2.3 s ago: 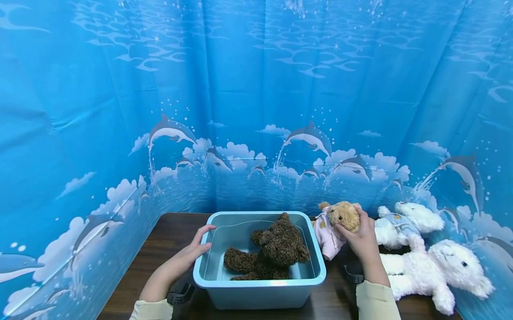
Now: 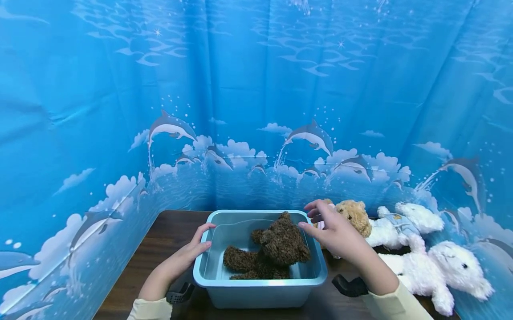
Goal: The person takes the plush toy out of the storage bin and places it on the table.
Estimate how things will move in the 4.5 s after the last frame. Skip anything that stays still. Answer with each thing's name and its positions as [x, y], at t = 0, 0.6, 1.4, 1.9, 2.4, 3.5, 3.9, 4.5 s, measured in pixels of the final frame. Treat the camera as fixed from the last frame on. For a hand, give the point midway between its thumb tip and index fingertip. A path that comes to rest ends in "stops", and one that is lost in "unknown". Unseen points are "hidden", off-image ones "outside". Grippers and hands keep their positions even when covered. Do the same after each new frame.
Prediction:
dark brown teddy bear: [271, 251] [268, 252] [271, 248] [278, 242] [296, 236] [354, 233] [385, 234] [378, 264]
right hand: [296, 216] [272, 233] [275, 232] [289, 226] [321, 229] [387, 224] [420, 225] [403, 247]

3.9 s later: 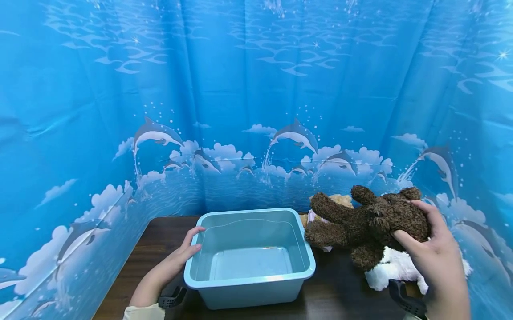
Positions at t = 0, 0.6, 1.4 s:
dark brown teddy bear: [367, 225] [363, 254] hidden
right hand: [397, 213] [384, 235] unknown

